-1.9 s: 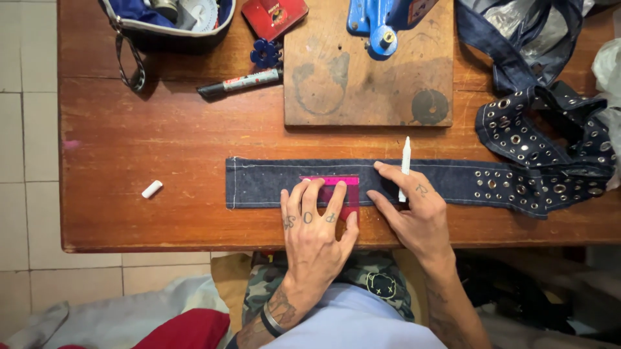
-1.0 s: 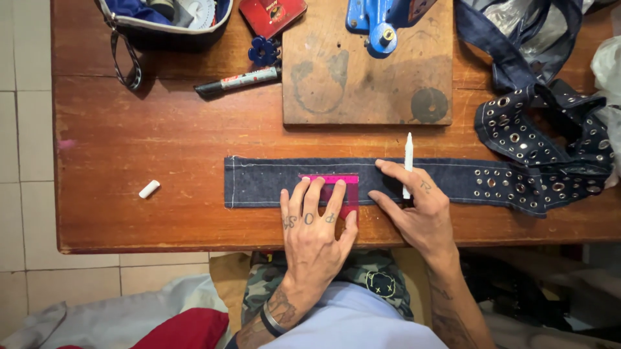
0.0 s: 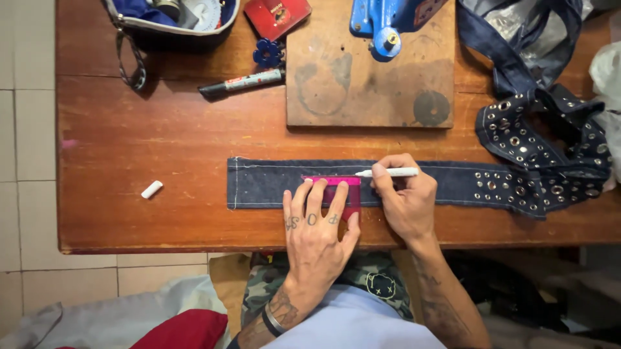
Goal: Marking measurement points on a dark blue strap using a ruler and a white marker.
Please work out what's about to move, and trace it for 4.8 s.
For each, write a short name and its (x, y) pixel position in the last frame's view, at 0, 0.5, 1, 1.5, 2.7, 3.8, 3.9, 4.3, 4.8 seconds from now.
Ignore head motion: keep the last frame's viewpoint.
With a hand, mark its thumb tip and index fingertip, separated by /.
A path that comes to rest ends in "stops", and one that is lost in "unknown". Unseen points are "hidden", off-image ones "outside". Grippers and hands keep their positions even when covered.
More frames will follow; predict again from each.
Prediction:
dark blue denim strap with eyelets: (477, 184) (477, 184) (477, 184) (462, 194) (451, 187) stops
small pink ruler: (336, 192) (336, 193) (336, 191) (309, 195) (330, 193) (325, 189) stops
white marker pen: (387, 173) (383, 173) (416, 163) (432, 206) (376, 208) (372, 207) stops
left hand: (355, 218)/(344, 185) (355, 218)/(344, 186) (355, 218)/(344, 185) (327, 218)/(316, 186) (349, 219)/(337, 186) (343, 215)/(329, 183) stops
right hand: (379, 165)/(380, 169) (370, 168)/(373, 169) (400, 162)/(398, 162) (413, 210)/(417, 195) (375, 226)/(356, 204) stops

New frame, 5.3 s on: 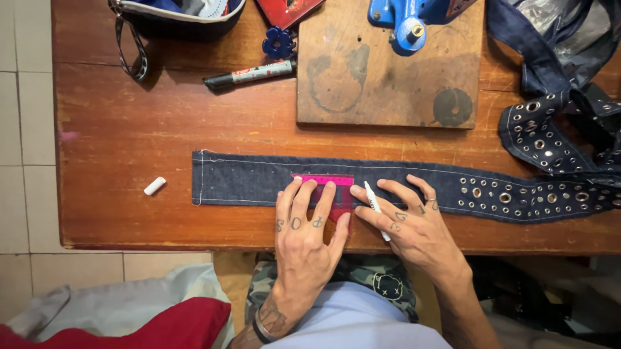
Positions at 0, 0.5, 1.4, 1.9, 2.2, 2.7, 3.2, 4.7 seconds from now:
small pink ruler: (328, 191) (327, 193) (327, 197) (325, 198) (329, 199) (345, 201) stops
white marker pen: (376, 210) (412, 201) (378, 173) (371, 180) (442, 183) (417, 188) (417, 186) (422, 183)
left hand: (345, 217)/(332, 186) (345, 218)/(331, 187) (344, 221)/(332, 189) (344, 223)/(332, 191) (349, 225)/(336, 195) (363, 226)/(350, 194) stops
right hand: (377, 226)/(359, 209) (390, 222)/(372, 196) (369, 167)/(369, 169) (358, 176)/(366, 174) (440, 187)/(438, 168) (394, 203)/(400, 180) (394, 201)/(399, 179) (395, 199)/(405, 176)

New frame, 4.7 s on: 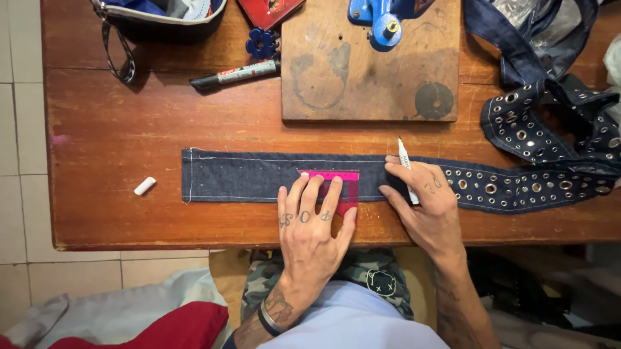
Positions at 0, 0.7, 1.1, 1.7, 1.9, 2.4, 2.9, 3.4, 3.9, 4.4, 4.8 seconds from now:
small pink ruler: (333, 187) (333, 187) (333, 186) (332, 185) (333, 185) (330, 188) (338, 188) (358, 188) (344, 182) stops
white marker pen: (408, 171) (425, 163) (391, 162) (382, 163) (382, 163) (376, 167) (452, 178) (417, 193) (402, 193) stops
left hand: (352, 211)/(339, 180) (351, 212)/(338, 181) (350, 212)/(338, 180) (350, 211)/(338, 180) (350, 210)/(338, 179) (351, 212)/(337, 181) (356, 211)/(341, 181) (376, 214)/(365, 182) (362, 207)/(349, 176) stops
right hand: (383, 188)/(390, 164) (424, 158)/(420, 152) (384, 156)/(384, 157) (372, 157)/(376, 160) (372, 157)/(375, 160) (366, 160)/(372, 161) (433, 178)/(436, 166) (397, 203)/(401, 184) (397, 205)/(385, 189) (391, 202)/(385, 188) (390, 202)/(383, 188)

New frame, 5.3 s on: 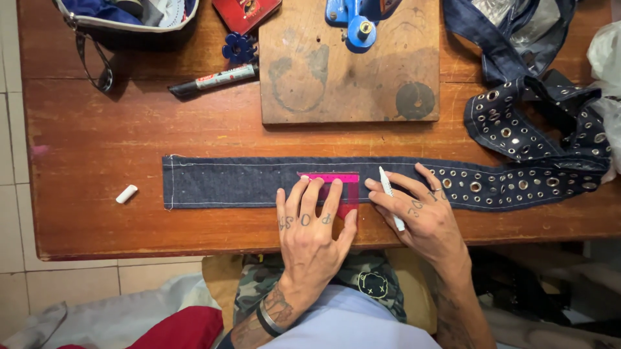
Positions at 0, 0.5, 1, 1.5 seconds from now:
white marker pen: (391, 198) (399, 196) (399, 162) (382, 170)
right hand: (379, 209)/(373, 196) (382, 208)/(379, 188) (396, 159)/(389, 153) (376, 162)/(377, 166)

